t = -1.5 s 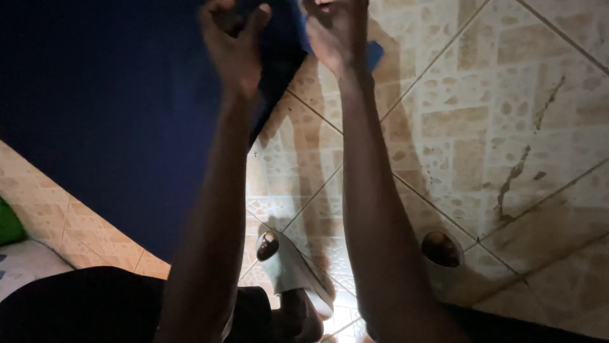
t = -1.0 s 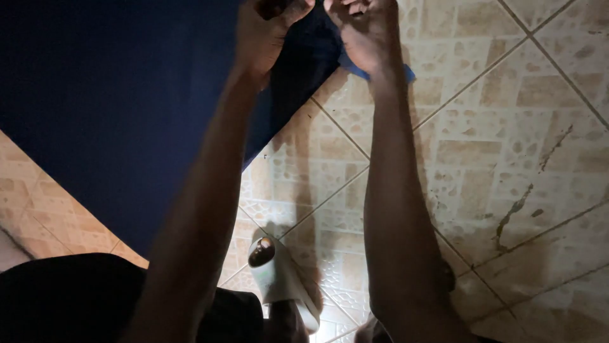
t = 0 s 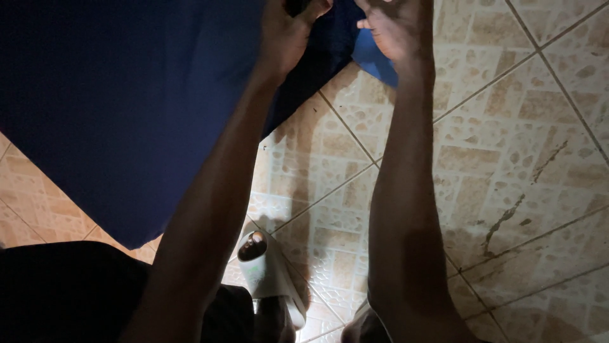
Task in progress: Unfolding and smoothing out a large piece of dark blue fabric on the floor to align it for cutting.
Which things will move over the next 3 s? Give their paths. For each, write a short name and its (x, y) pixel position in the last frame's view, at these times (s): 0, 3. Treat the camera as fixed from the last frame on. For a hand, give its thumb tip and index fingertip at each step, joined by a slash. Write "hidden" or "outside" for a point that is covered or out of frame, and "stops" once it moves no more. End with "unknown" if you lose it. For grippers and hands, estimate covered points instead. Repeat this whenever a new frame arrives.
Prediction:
dark blue fabric sheet: (143, 91) (141, 104)
left hand: outside (317, 26)/(301, 23)

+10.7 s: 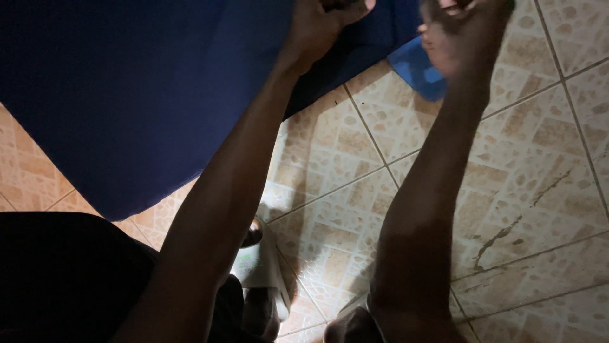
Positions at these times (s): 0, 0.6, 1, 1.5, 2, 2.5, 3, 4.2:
dark blue fabric sheet: (157, 81) (157, 83) (156, 84) (157, 83) (156, 82) (163, 76) (163, 57) outside
left hand: (371, 2)/outside outside/(344, 4) (370, 1)/(359, 1) outside outside (370, 1)/outside (371, 2)/outside (413, 2)/outside
right hand: (431, 4)/(450, 7) outside/(461, 5) (351, 18)/(373, 8) (362, 18)/(370, 12) (362, 13)/(378, 12) outside/(459, 18) (455, 12)/(431, 4) outside

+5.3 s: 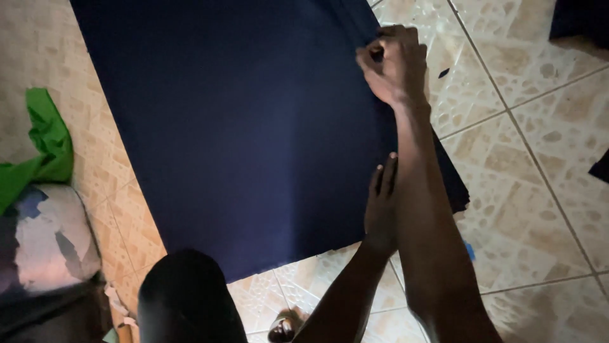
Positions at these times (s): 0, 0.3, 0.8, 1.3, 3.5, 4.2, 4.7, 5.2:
dark blue fabric sheet: (257, 129) (255, 133) (240, 133) (238, 136) hidden hidden hidden hidden
right hand: (356, 53)/(369, 53) (367, 41)/(372, 44) (387, 101)/(399, 107) (439, 180)/(450, 187) unknown

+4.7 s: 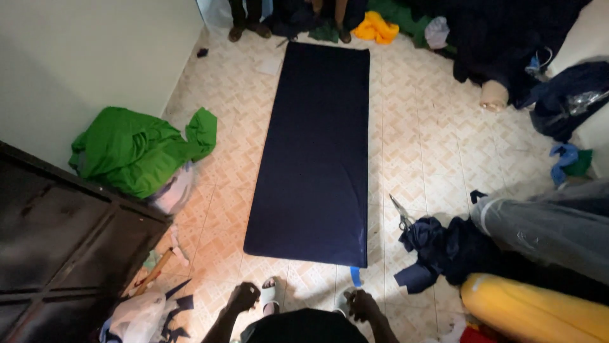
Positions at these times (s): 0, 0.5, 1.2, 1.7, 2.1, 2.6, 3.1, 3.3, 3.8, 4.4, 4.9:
dark blue fabric sheet: hidden hidden (296, 54) (298, 145) (316, 143) (316, 148) (326, 148) (334, 144) (355, 138) (366, 148) (301, 146)
left hand: (256, 292)/(260, 297) (258, 292)/(262, 294) (214, 201)/(216, 197) (257, 159)/(256, 157) (256, 218)/(259, 214) (215, 228)/(221, 225) (312, 224)/(319, 231) (321, 228)/(332, 241) (319, 224)/(353, 233) (243, 186)/(245, 186) (348, 263)/(353, 261)
right hand: (350, 304)/(348, 306) (343, 292)/(343, 292) (333, 226)/(331, 222) (296, 148)/(300, 145) (360, 197)/(360, 203) (384, 195)/(379, 209) (316, 225)/(326, 244) (329, 237)/(333, 257) (411, 236)/(414, 263) (478, 244)/(473, 266) (331, 219)/(337, 212)

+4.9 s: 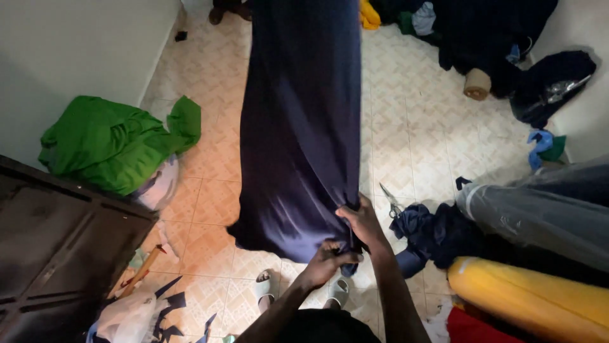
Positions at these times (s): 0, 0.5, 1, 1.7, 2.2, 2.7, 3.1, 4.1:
dark blue fabric sheet: (303, 133) (322, 154) (312, 118) (330, 132) (314, 131) (329, 128) (324, 129) (345, 131)
left hand: (357, 253)/(362, 250) (237, 191)/(244, 188) (327, 243)/(332, 239) (302, 204)/(300, 202) (263, 227)/(271, 224) (291, 212)/(274, 203) (292, 234)/(278, 247) (226, 218)/(214, 222)
right hand: (339, 209)/(343, 202) (396, 247)/(398, 229) (350, 203)/(354, 202) (335, 221)/(349, 215) (361, 226)/(362, 228) (357, 228)/(360, 225) (367, 231)/(370, 246) (456, 224)/(465, 225)

